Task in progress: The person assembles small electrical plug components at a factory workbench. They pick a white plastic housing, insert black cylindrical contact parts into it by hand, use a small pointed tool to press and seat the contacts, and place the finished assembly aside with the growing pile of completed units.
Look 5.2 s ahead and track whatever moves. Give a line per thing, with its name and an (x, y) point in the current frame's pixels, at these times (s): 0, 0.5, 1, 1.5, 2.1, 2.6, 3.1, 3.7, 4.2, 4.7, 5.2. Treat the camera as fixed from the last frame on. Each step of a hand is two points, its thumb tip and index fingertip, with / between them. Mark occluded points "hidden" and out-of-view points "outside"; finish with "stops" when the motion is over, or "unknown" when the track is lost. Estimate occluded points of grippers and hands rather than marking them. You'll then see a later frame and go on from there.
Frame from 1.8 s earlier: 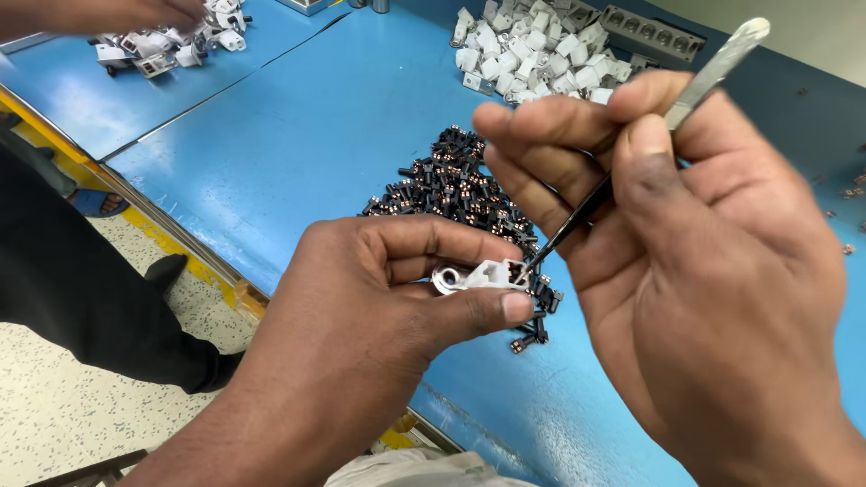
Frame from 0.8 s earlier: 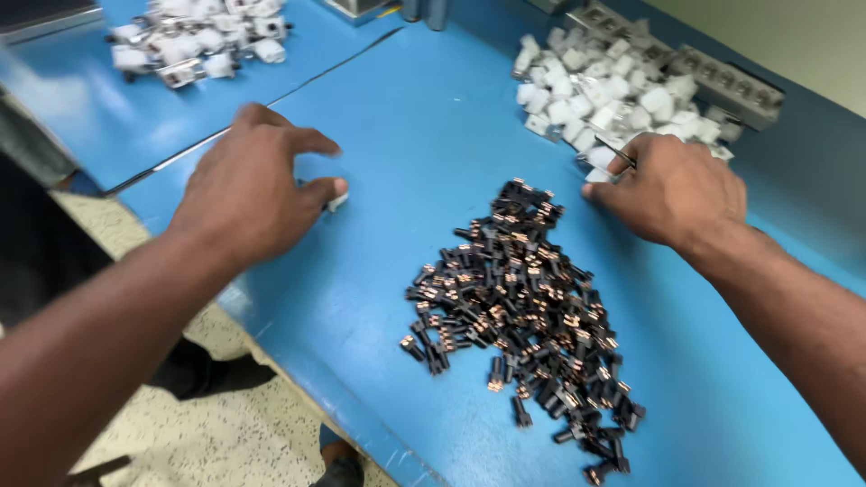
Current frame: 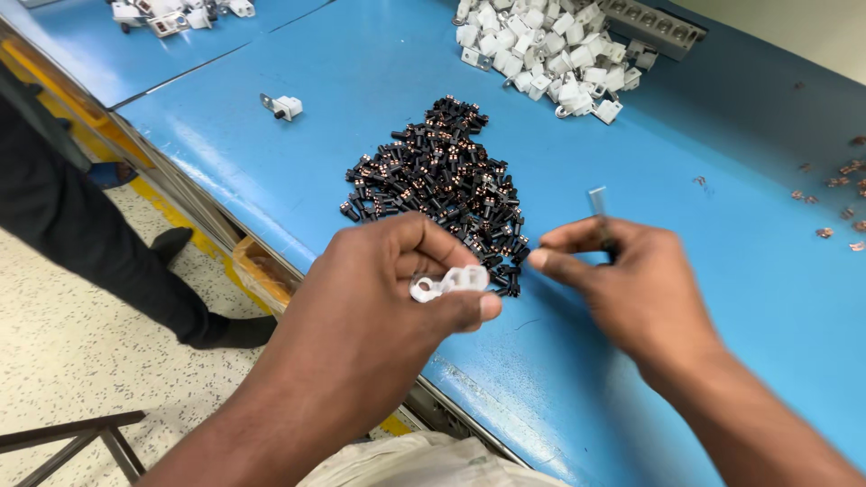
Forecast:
metal tweezers: (609, 243) (631, 233) (693, 101) (636, 81) (527, 75) (540, 79) (545, 221) (473, 239) (515, 209) (528, 200) (504, 255)
white plastic housing with metal tab: (453, 281) (481, 262) (476, 252) (478, 229) (445, 201) (292, 86) (288, 86) stops
white plastic housing with metal tab: hidden hidden hidden hidden hidden (535, 82) (466, 220) (363, 292) (357, 240) (353, 230) (380, 206)
black contact with copper tips: (529, 253) (522, 265) (504, 250) (508, 226) hidden hidden hidden hidden hidden hidden hidden
black contact with copper tips: hidden hidden hidden hidden hidden hidden hidden hidden (431, 248) (436, 234) (441, 219)
left hand: (489, 309)/(463, 295) (516, 297)/(500, 288) (507, 295)/(481, 272) (513, 267)/(483, 257) (471, 224)/(472, 216) (299, 106)/(302, 91) (359, 161)/(364, 105) (409, 310)/(396, 300) (402, 276)/(407, 260) (394, 264)/(398, 253) (428, 231)/(406, 220)
right hand: (534, 255)/(550, 253) (525, 293)/(561, 268) (690, 38)/(628, 57) (646, 26)/(610, 26) (505, 61)/(500, 76) (533, 110)/(531, 87) (507, 234)/(508, 247) (433, 270)/(454, 262) (440, 276)/(478, 265) (434, 248)/(467, 241) (467, 199)/(486, 239)

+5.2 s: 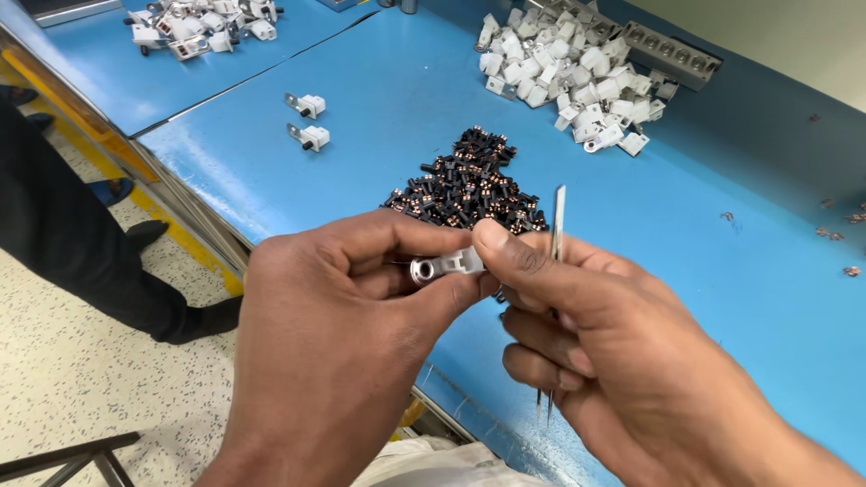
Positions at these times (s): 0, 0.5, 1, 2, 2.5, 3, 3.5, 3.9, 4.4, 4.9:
metal tweezers: (553, 298) (643, 122) (593, 142) (620, 321) (569, 333) (665, 283) (686, 160) (634, 175) (637, 153) (626, 317)
white plastic housing with metal tab: (451, 265) (474, 248) (443, 238) (313, 145) stops
white plastic housing with metal tab: hidden hidden hidden (488, 368) (534, 377) (532, 272) (506, 272) (511, 258) (385, 194) (317, 160)
white plastic housing with metal tab: hidden hidden hidden (610, 156) (610, 156) (610, 156) (610, 156) (610, 156) (616, 166) (451, 352)
black contact with copper tips: hidden hidden hidden hidden hidden (533, 249) (500, 267) hidden hidden hidden
left hand: (479, 275)/(452, 259) (494, 271)/(477, 242) (453, 263)/(444, 251) (500, 390)/(480, 368) (543, 384)/(524, 363) (539, 285)/(517, 279) (513, 300)/(485, 294) (530, 288)/(535, 270) (326, 170)/(313, 130) (486, 374)/(464, 361)
right hand: (516, 240)/(532, 279) (688, 74)/(645, 79) (615, 129)/(600, 123) (570, 340)/(578, 317) (541, 352)/(539, 322) (575, 258)/(566, 264) (677, 107)/(631, 122) (563, 154)/(575, 140) (605, 171)/(622, 149) (566, 341)/(569, 323)

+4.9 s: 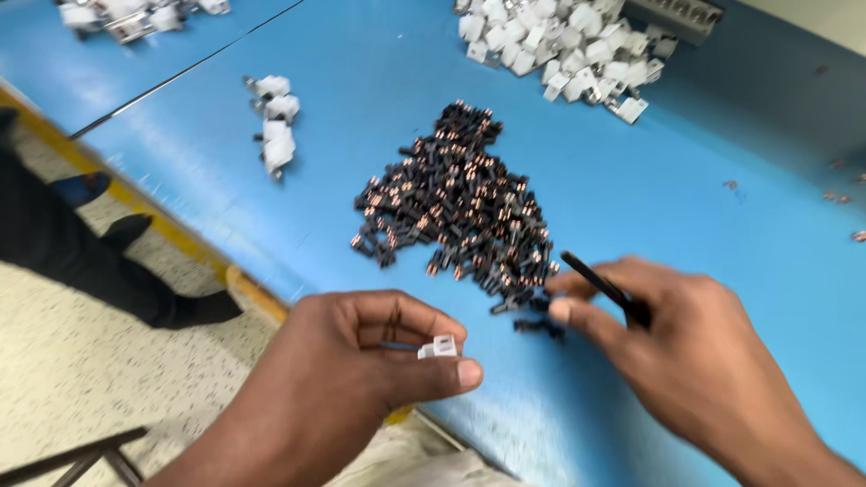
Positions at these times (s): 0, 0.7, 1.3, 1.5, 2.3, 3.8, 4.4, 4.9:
metal tweezers: (622, 300) (675, 271) (612, 226) (608, 239) (622, 239) (657, 141) (567, 282) (632, 266)
white plastic housing with metal tab: (438, 349) (508, 252) (479, 232) (478, 212) (461, 239) hidden (300, 121) (300, 121)
white plastic housing with metal tab: (629, 110) (629, 110) (629, 110) (629, 110) (629, 110) (596, 137) (483, 377) (489, 317)
black contact with copper tips: hidden (548, 208) (510, 220) hidden hidden hidden hidden hidden
left hand: (475, 376)/(452, 359) (547, 266)/(525, 249) (510, 250)/(489, 242) (490, 212)/(515, 181) (502, 267)/(487, 246) (395, 187)/(408, 143) (508, 401)/(487, 368) (515, 332)/(497, 306)
right hand: (560, 328)/(563, 308) (573, 253)/(581, 235) (547, 231)/(542, 239) (542, 239)/(535, 230) (527, 254)/(525, 227) (607, 167)/(612, 169) (521, 313)/(542, 294) (544, 266)/(544, 253)

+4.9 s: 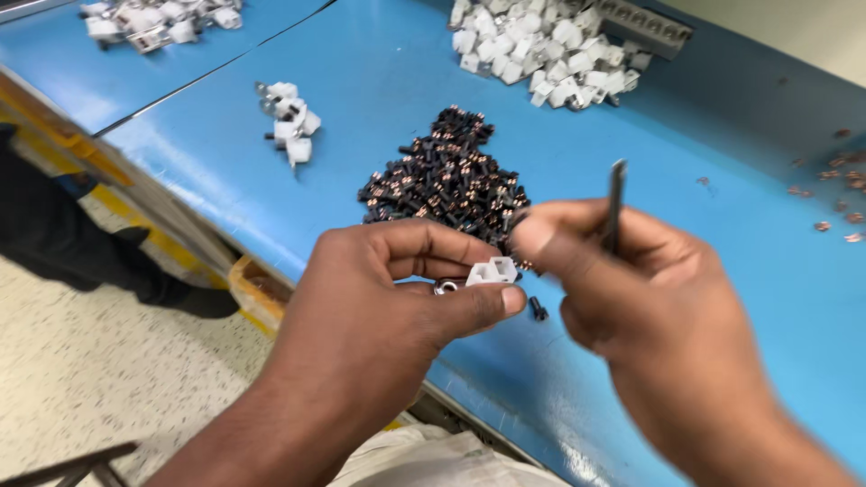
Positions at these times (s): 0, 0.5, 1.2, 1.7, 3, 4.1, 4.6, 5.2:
metal tweezers: (610, 243) (590, 199) (608, 112) (638, 97) (641, 282) (656, 138) (538, 102) (569, 124)
white plastic housing with metal tab: (484, 276) (467, 207) (471, 226) (307, 121) (214, 91) stops
white plastic housing with metal tab: hidden hidden hidden hidden (496, 307) (519, 246) (459, 225) (235, 84)
white plastic housing with metal tab: hidden hidden hidden hidden (491, 97) (491, 97) (491, 97) (509, 149)
black contact with copper tips: hidden hidden hidden hidden (544, 272) (524, 246) hidden hidden
left hand: (508, 302)/(491, 284) (503, 228)/(506, 207) (494, 260)/(481, 247) (323, 142)/(323, 120) (520, 338)/(494, 337) (545, 288)/(516, 287) (460, 259)/(449, 253) (407, 151)/(392, 147)
right hand: (533, 246)/(532, 237) (519, 211)/(516, 213) (642, 84)/(622, 76) (607, 109)/(607, 108) (575, 287)/(576, 288) (689, 109)/(656, 97) (523, 104)/(505, 104) (535, 178)/(537, 156)

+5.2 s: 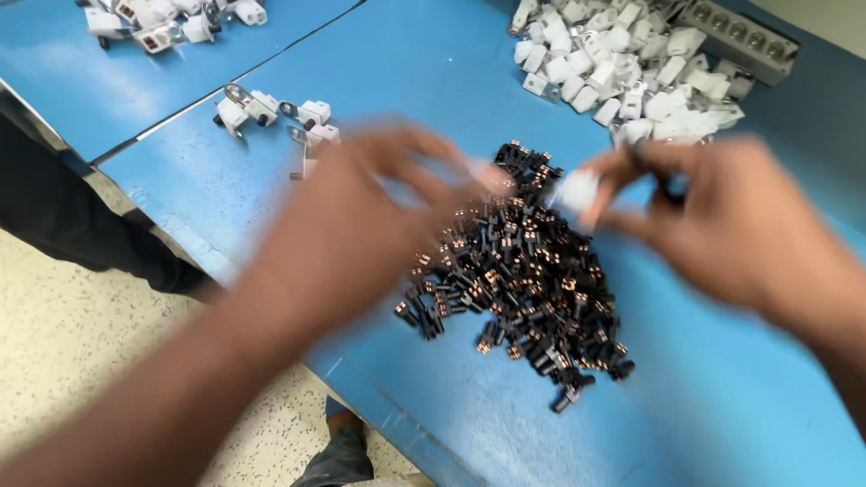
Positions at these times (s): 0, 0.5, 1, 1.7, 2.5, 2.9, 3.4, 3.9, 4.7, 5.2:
metal tweezers: (656, 173) (668, 359) (753, 433) (676, 417) (654, 142) (576, 78) (684, 406) (606, 377) (715, 363) (709, 397)
white plastic housing with metal tab: (575, 192) (528, 424) (561, 383) (552, 351) (436, 286) (254, 119) (237, 148) stops
white plastic housing with metal tab: hidden hidden hidden hidden hidden hidden (502, 456) outside outside (653, 469)
left hand: (465, 210)/(442, 194) outside/(537, 447) (621, 422)/(573, 400) (602, 367)/(594, 335) (444, 308)/(429, 287) (277, 108)/(253, 67) (502, 438)/(486, 444) outside (586, 463)/(566, 452) (618, 425)/(585, 385)
right hand: (605, 234)/(608, 203) (615, 382)/(624, 360) (687, 386)/(643, 398) (615, 326)/(606, 361) (639, 133)/(624, 126) (548, 103)/(562, 95) (604, 405)/(612, 371) (563, 402)/(565, 362) (541, 421)/(571, 405) (631, 398)/(632, 381)

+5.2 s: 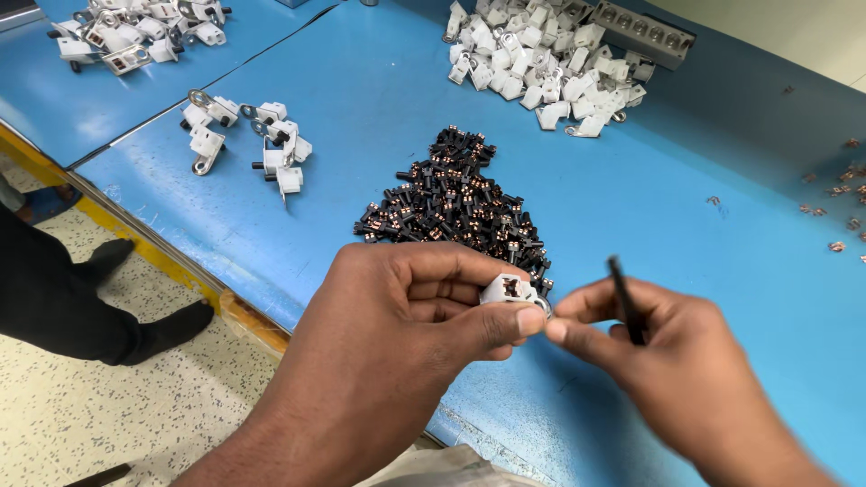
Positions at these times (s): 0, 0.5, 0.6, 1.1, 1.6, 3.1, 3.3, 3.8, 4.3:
metal tweezers: (633, 322) (723, 229) (742, 179) (644, 159) (562, 88) (484, 253) (515, 256) (553, 152) (523, 163)
white plastic housing with metal tab: (511, 292) (534, 322) (555, 317) (502, 284) (235, 114) (136, 133) stops
white plastic housing with metal tab: hidden hidden hidden hidden hidden (357, 284) (404, 297) (450, 298) (310, 218)
black contact with copper tips: (510, 287) (526, 308) (544, 295) (519, 270) hidden hidden hidden hidden hidden
black contact with copper tips: hidden hidden hidden hidden hidden (368, 265) (410, 290) (452, 290) hidden
left hand: (527, 315)/(512, 305) (548, 341)/(531, 343) (575, 330)/(555, 332) (523, 310)/(507, 311) (262, 141)/(241, 139) (389, 302)/(377, 307) (439, 322)/(416, 307) (492, 340)/(461, 320) (318, 235)/(308, 232)
right hand: (570, 332)/(574, 322) (742, 195)/(707, 195) (794, 143)/(762, 131) (657, 130)/(628, 117) (538, 114)/(551, 126) (395, 287)/(402, 258) (458, 271)/(467, 264) (573, 118)/(536, 112) (524, 133)/(499, 129)

